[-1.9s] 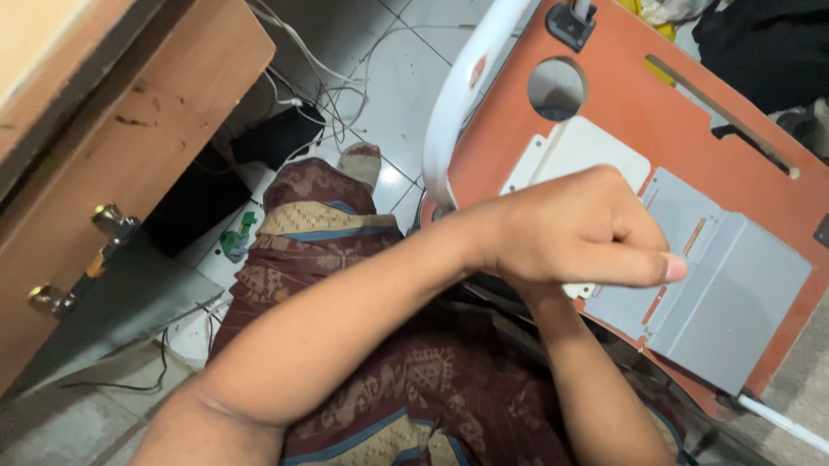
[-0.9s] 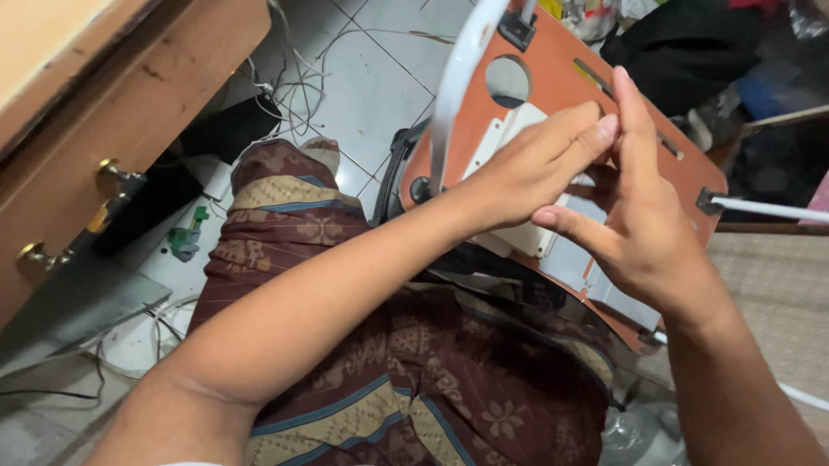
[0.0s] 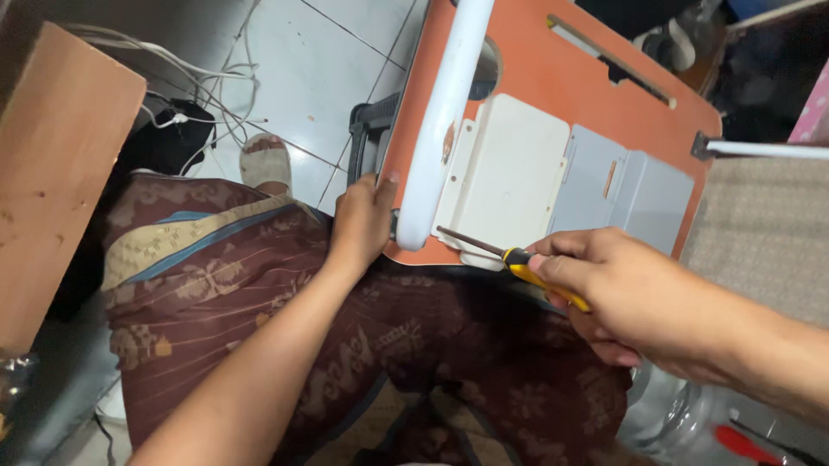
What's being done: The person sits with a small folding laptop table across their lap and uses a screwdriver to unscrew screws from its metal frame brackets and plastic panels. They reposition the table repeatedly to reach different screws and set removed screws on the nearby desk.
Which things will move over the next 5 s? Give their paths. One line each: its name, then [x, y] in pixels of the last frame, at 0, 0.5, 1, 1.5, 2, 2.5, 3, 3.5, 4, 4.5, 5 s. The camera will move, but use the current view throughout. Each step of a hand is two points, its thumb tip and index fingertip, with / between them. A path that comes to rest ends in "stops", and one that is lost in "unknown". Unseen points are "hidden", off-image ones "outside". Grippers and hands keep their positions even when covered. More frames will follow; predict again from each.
orange folding laptop table: [567, 145] [562, 144] [562, 144] [559, 151] [521, 170] [522, 171] [521, 169] [518, 185] [498, 215] [493, 225] [497, 232]
yellow and black screwdriver: [521, 261] [513, 260] [480, 260] [512, 304] [472, 354] [451, 341] [443, 347] [506, 407] [501, 452] outside outside
left hand: [393, 173]/[387, 193] [390, 182]/[379, 209] [388, 182]/[378, 208] [403, 203]/[405, 210] [365, 242]/[358, 273] [367, 240]/[373, 260] [366, 233]/[377, 245] [392, 279]/[393, 277] [380, 313]/[380, 307] [351, 254]/[342, 236] [351, 242]/[322, 212]
right hand: [534, 263]/[530, 283] [520, 264]/[517, 267] [534, 289]/[515, 264] [529, 348]/[517, 308] [484, 388]/[476, 336] [477, 390]/[456, 330] [460, 415]/[464, 346] [487, 441]/[479, 402] outside/[498, 452] outside outside/[478, 461]

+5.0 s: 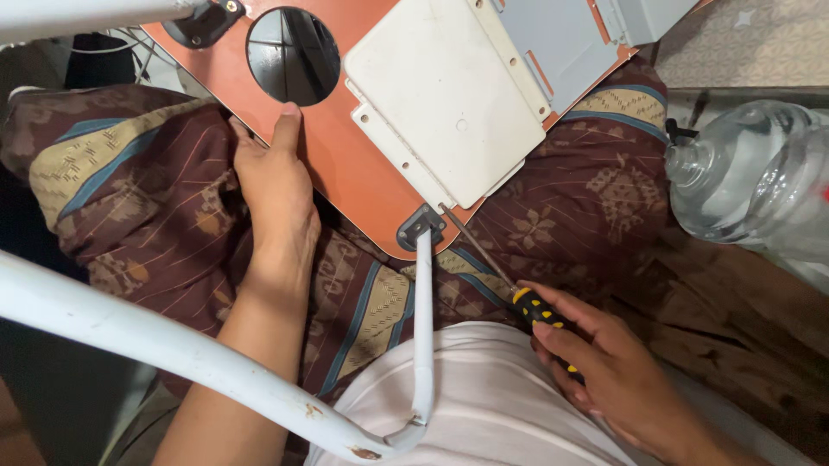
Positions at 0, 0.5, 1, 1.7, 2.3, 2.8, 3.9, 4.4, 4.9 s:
orange folding laptop table: [474, 16] outside outside outside outside outside outside outside outside
yellow and black screwdriver: [525, 300] [504, 284] [506, 290] [482, 284] [535, 274] [498, 234] [432, 193] [417, 195] [425, 203]
left hand: [287, 103]/[246, 82] [264, 82]/[255, 65] [312, 140]/[338, 140] [291, 136]/[328, 134] [295, 125]/[321, 118] [302, 120]/[322, 110] [305, 124]/[313, 120] [309, 123]/[311, 114] [295, 119]/[377, 108]
right hand: [540, 330]/[521, 294] [538, 295]/[525, 319] [512, 322]/[504, 298] [509, 327]/[500, 264] [563, 322]/[535, 247] [505, 272]/[507, 212] [473, 225]/[485, 225] [468, 264]/[451, 223] [440, 284]/[469, 226]

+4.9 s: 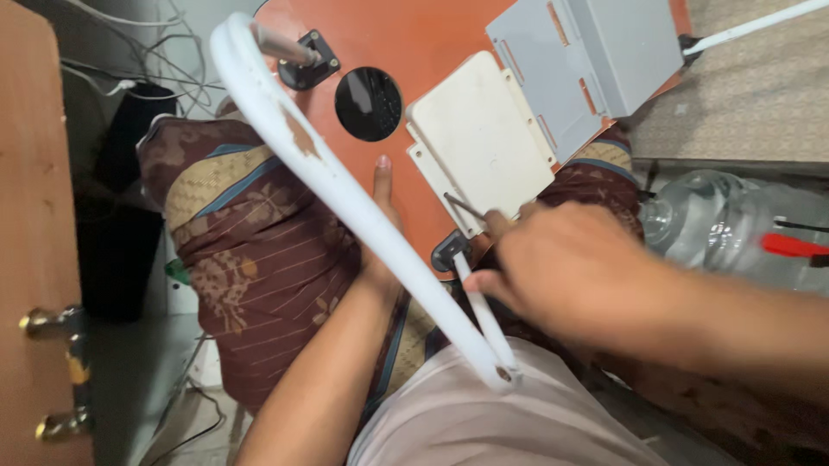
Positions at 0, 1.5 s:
yellow and black screwdriver: [484, 219] [509, 219]
left hand: [381, 157]/[432, 155] [384, 160]/[385, 170]
right hand: [498, 279]/[515, 238] [516, 237]/[549, 224]

